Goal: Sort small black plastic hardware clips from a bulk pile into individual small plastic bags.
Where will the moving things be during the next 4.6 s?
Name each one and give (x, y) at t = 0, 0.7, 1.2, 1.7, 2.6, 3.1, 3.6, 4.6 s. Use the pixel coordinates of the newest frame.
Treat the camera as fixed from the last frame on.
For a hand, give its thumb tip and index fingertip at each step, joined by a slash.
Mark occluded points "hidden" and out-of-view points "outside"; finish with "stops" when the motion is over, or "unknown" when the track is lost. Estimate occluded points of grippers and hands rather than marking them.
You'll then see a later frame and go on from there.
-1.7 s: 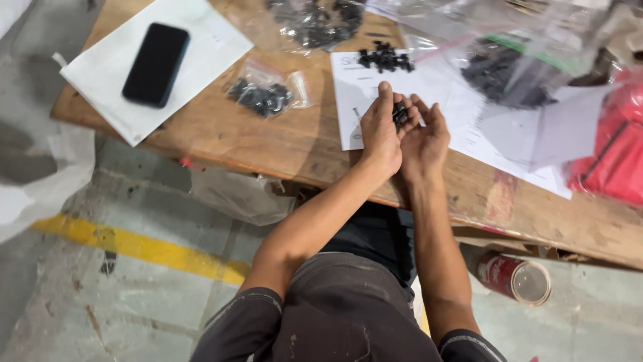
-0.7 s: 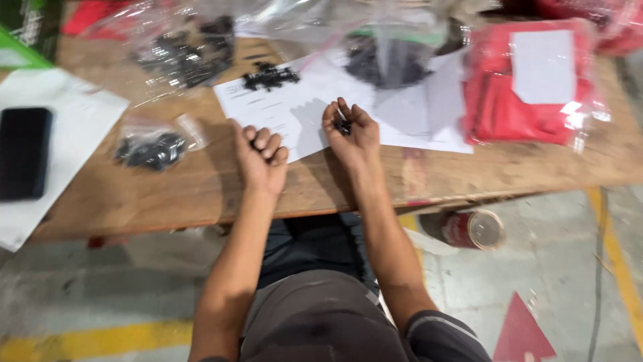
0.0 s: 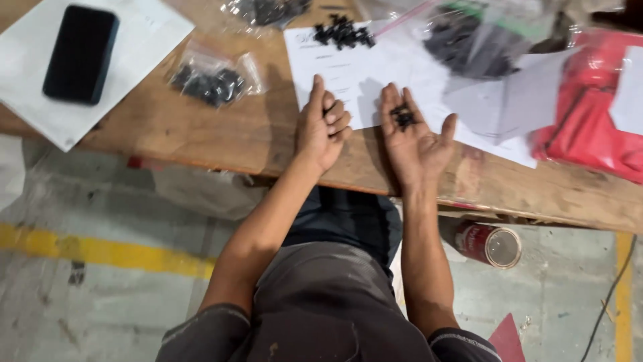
handful of small black screws: (403, 117) (402, 123) (399, 126) stops
left hand: (312, 78)/(324, 106) (318, 79)/(330, 108) (319, 81)/(331, 109) (318, 82)/(330, 109) (343, 93)/(357, 88) (344, 98)/(360, 93) (341, 88)/(358, 94) (384, 109)/(396, 117)
right hand: (454, 113)/(402, 92) (438, 113)/(403, 95) (411, 117)/(400, 97) (412, 128)/(400, 98) (438, 114)/(401, 99) stops

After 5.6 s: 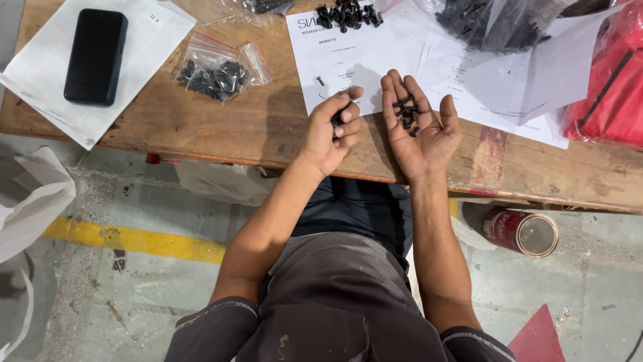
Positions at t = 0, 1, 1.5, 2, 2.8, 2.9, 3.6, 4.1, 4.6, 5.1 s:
handful of small black screws: (407, 115) (407, 115) (406, 112) (407, 117) (415, 125) (410, 124) (405, 119) stops
left hand: (345, 97)/(358, 95) (385, 100)/(398, 102) (396, 86)/(409, 78) (388, 98)/(409, 108) (418, 112)/(429, 108) (399, 102)/(415, 108) (386, 93)/(413, 99) (392, 98)/(413, 103) (410, 97)/(406, 74) (388, 91)/(393, 107)

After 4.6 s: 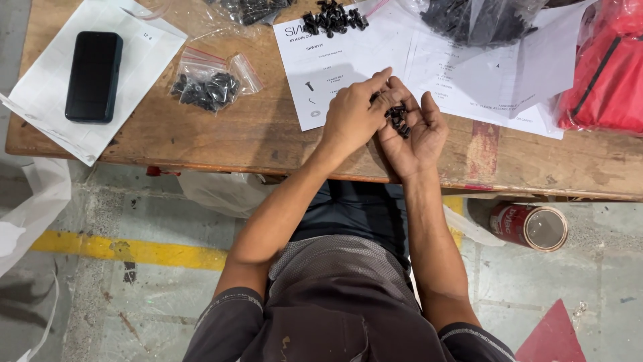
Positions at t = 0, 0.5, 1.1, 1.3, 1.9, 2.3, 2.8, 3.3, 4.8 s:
left hand: (399, 95)/(395, 73) (376, 91)/(382, 106) (386, 101)/(398, 104) (355, 108)/(367, 100) (346, 100)/(364, 101) (362, 95)/(381, 107) (375, 76)/(387, 78) (371, 93)/(394, 108) (394, 82)/(403, 75)

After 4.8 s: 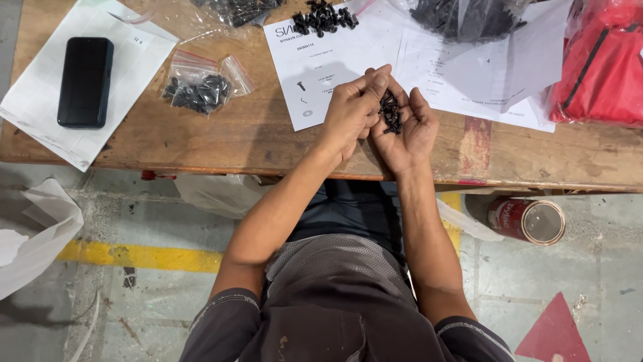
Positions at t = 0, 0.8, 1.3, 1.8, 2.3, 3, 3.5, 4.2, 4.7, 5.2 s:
left hand: (384, 79)/(394, 72) (395, 99)/(401, 76) (341, 95)/(353, 85) (341, 98)/(362, 97) (354, 91)/(382, 104) (358, 96)/(371, 84) (388, 109)/(405, 87) (389, 88)/(403, 79) (345, 75)/(358, 72) (304, 87)/(324, 73)
right hand: (416, 90)/(384, 79) (416, 92)/(383, 77) (417, 91)/(385, 78) (416, 92)/(383, 78) (420, 92)/(387, 77) (419, 91)/(386, 77) (415, 93)/(386, 79) (418, 96)/(395, 86) (416, 93)/(384, 80) (412, 93)/(380, 81)

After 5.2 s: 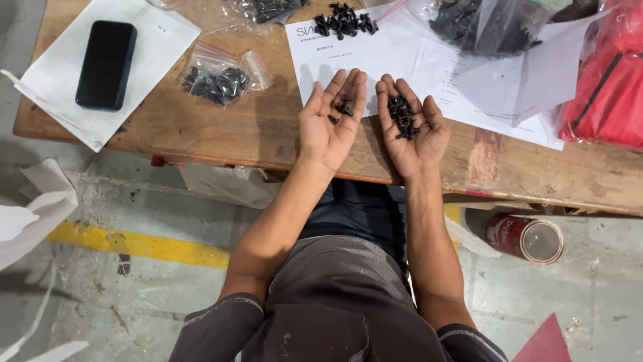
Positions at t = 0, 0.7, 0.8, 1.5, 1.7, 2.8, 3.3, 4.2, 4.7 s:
left hand: (322, 85)/(343, 72) (367, 86)/(384, 87) (384, 88)/(399, 97) (359, 88)/(378, 90) (382, 95)/(391, 104) (388, 89)/(398, 58) (401, 89)/(408, 54) (411, 91)/(438, 71) (411, 90)/(437, 69)
right hand: (429, 97)/(398, 83) (430, 97)/(399, 82) (429, 96)/(396, 81) (428, 95)/(396, 81) (429, 97)/(397, 81) (434, 96)/(406, 85) (434, 95)/(413, 87) (428, 99)/(419, 103) (430, 98)/(419, 104)

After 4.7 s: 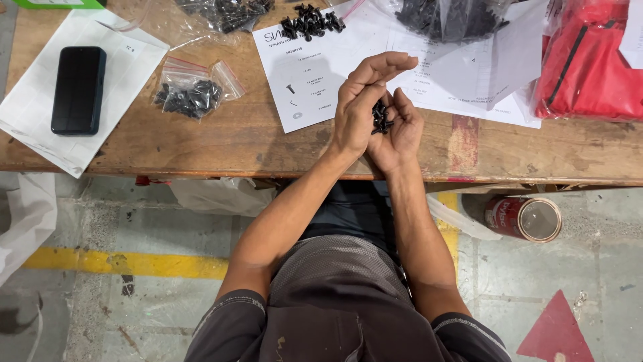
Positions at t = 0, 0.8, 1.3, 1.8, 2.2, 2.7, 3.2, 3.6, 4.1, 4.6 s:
handful of small black screws: (381, 118) (415, 117) (313, 124) (297, 110) (286, 101) (284, 96) (286, 93) (286, 94) (301, 106) (300, 101)
left hand: (379, 84)/(402, 61) (312, 98)/(321, 89) (290, 108)/(315, 100) (282, 102)/(301, 84) (271, 82)/(279, 87) (267, 68)/(283, 87) (267, 65)/(285, 84) (267, 65)/(286, 84) (292, 80)/(312, 81) (292, 73)/(313, 76)
right hand: (402, 90)/(391, 97) (423, 88)/(408, 73) (301, 96)/(295, 113) (242, 124)/(240, 110) (265, 5)/(265, 4) outside outside outside outside outside

